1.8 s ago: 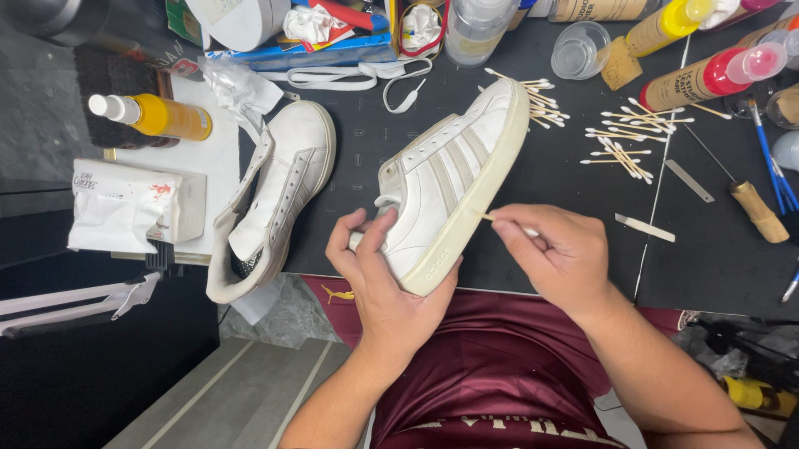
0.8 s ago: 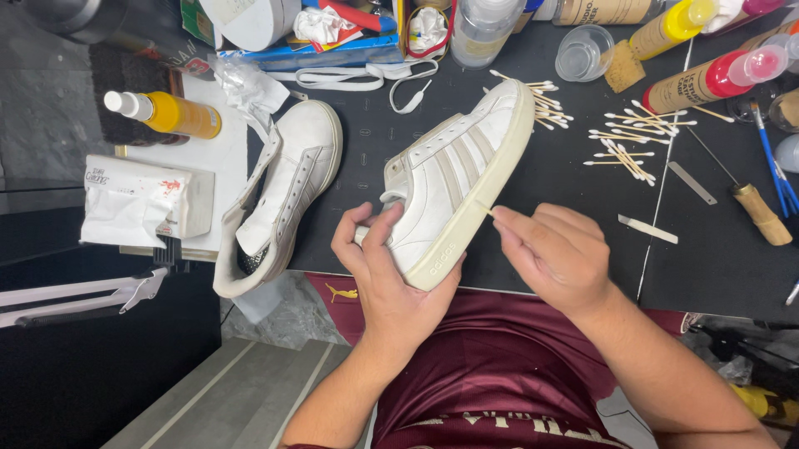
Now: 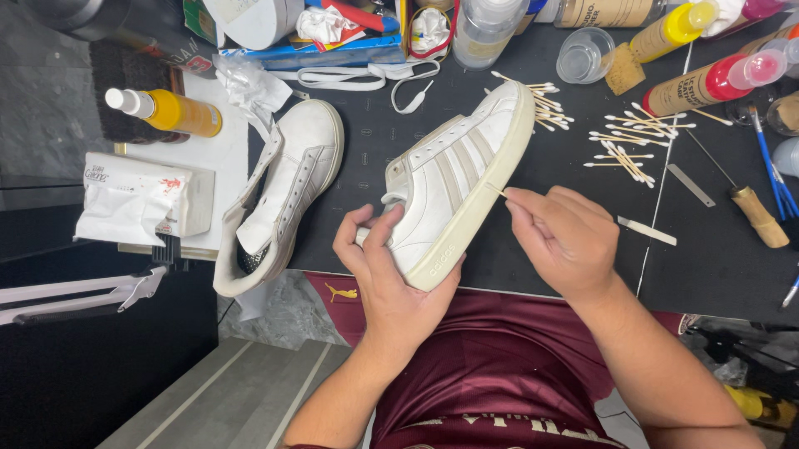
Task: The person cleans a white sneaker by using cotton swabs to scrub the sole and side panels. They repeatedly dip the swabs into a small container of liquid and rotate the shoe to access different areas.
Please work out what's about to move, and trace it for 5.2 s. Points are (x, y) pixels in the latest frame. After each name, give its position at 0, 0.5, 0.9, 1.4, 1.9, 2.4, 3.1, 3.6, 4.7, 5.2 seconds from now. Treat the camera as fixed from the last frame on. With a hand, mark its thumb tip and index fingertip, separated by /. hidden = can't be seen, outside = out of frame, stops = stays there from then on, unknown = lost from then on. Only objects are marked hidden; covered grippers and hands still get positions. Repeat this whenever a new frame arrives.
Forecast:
wooden cotton swab: (516, 201) (624, 88) (610, 69) (605, 103) (514, 212) (499, 231) (484, 240) (499, 215) (502, 244) (605, 115)
left hand: (457, 260)/(391, 209) (455, 260)/(389, 207) (454, 261)/(390, 209) (448, 264)/(389, 207) (464, 267)/(396, 208) (463, 266)/(398, 208) (461, 264)/(396, 206) (463, 265)/(399, 206) (460, 262)/(397, 202) (454, 262)/(371, 203)
right hand: (507, 207)/(508, 192) (625, 90)/(622, 88) (605, 68)/(603, 67) (604, 105)/(603, 106) (513, 212)/(511, 201) (497, 231)/(492, 216) (485, 244)/(483, 231) (498, 219)/(497, 204) (495, 247)/(493, 235) (602, 120)/(601, 123)

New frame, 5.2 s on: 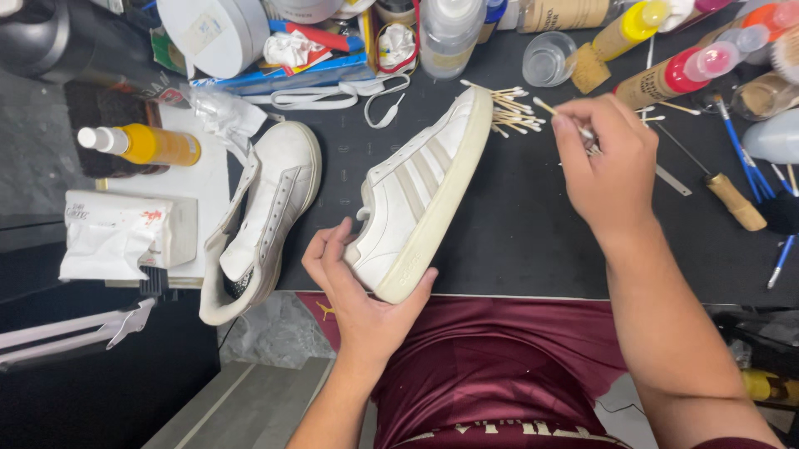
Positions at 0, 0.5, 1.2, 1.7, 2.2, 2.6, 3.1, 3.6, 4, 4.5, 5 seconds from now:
white sneaker with beige stripes: (424, 190) (424, 192) (423, 193) (425, 192) (424, 193) (423, 190) (424, 196) (426, 202) (429, 205) (433, 194) (430, 194)
wooden cotton swab: (563, 118) (565, 61) (489, 218) (486, 206) (472, 234) (480, 206) (461, 242) (473, 233) (449, 269) (528, 205) (578, 62)
left hand: (431, 273)/(342, 221) (431, 275)/(350, 224) (430, 272)/(355, 219) (430, 271)/(355, 219) (431, 270)/(357, 218) (432, 270)/(357, 215) (436, 269)/(361, 215) (444, 278)/(367, 219) (445, 274)/(373, 221) (450, 270)/(355, 214) (409, 262)/(380, 235)
right hand: (560, 123)/(560, 126) (566, 63)/(567, 66) (487, 219)/(484, 207) (480, 216)/(476, 207) (471, 229)/(466, 219) (475, 211)/(470, 201) (465, 247)/(455, 234) (473, 246)/(463, 234) (460, 270)/(449, 256) (530, 212)/(530, 208) (572, 68)/(582, 71)

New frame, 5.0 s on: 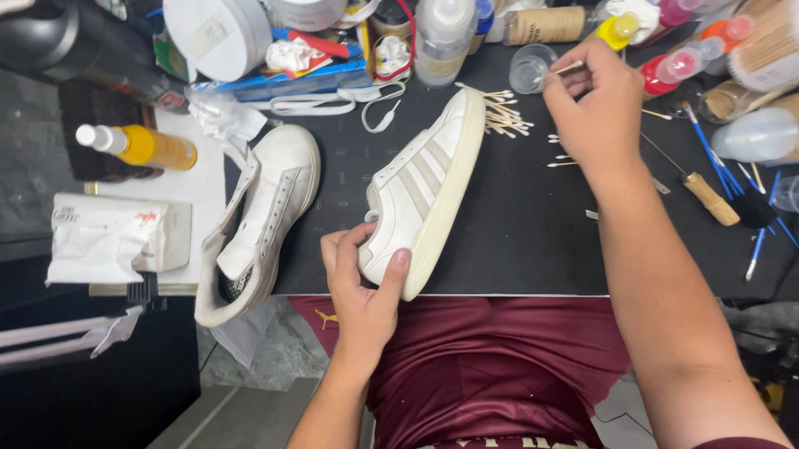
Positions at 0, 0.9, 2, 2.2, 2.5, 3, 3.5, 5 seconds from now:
wooden cotton swab: (561, 71) (507, 207) (569, 84) (555, 75) (543, 73) (499, 208) (463, 245) (453, 233)
left hand: (406, 254)/(378, 228) (400, 251)/(380, 220) (395, 248)/(382, 223) (391, 251)/(380, 227) (390, 251)/(379, 229) (394, 247)/(381, 227) (401, 247)/(383, 227) (407, 251)/(391, 229)
right hand: (555, 76)/(564, 79) (505, 205)/(511, 195) (574, 99)/(571, 93) (559, 82)/(558, 81) (552, 81)/(550, 80) (492, 208)/(491, 198) (461, 248)/(459, 238) (457, 242)/(450, 229)

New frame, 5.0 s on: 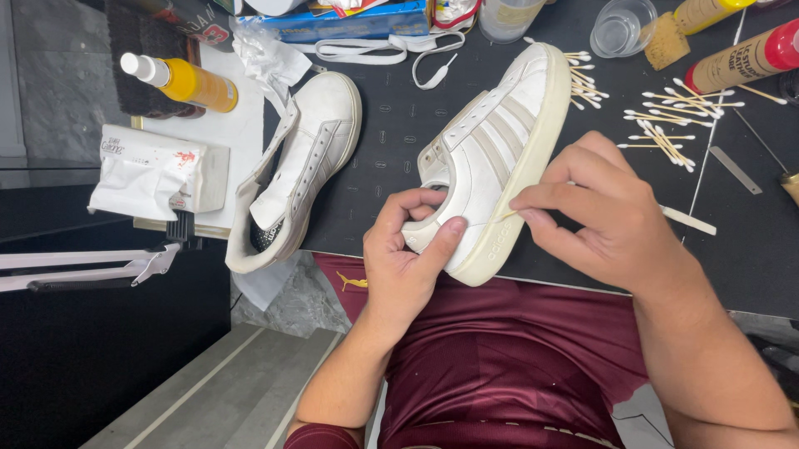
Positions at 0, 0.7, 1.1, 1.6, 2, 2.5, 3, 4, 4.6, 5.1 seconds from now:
wooden cotton swab: (516, 212) (534, 249) (552, 205) (531, 183) (520, 191) (668, 64) (652, 32) (570, 149) (513, 203) (490, 188)
left hand: (458, 225)/(443, 199) (454, 222)/(438, 199) (452, 221)/(436, 200) (420, 206)/(418, 204) (456, 192)/(410, 212) (460, 187)/(426, 205) (468, 193)/(418, 213) (463, 182)/(441, 191) stops
right hand: (518, 222)/(514, 207) (529, 244)/(527, 234) (541, 210)/(542, 201) (538, 187)/(536, 177) (529, 193)/(528, 182) (678, 82)/(670, 76) (659, 40)/(653, 40) (571, 148)/(572, 140) (510, 210)/(506, 199) (509, 200)/(498, 184)

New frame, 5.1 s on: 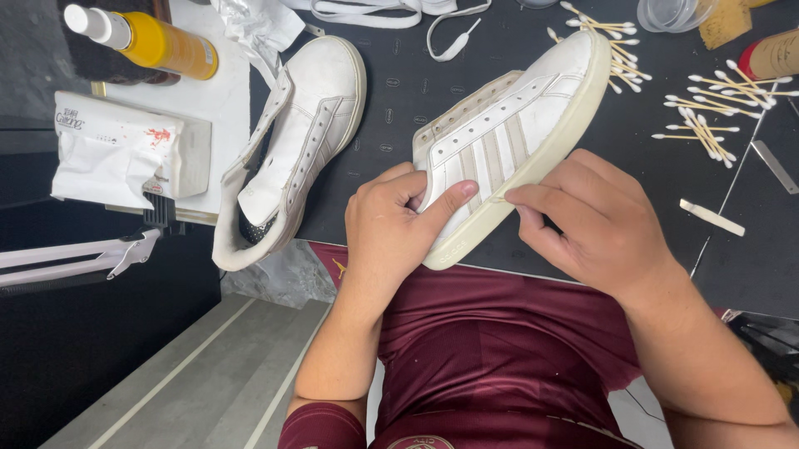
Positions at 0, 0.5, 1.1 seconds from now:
right hand: (524, 210)/(515, 195) (516, 217)/(504, 195) (509, 223)/(500, 195)

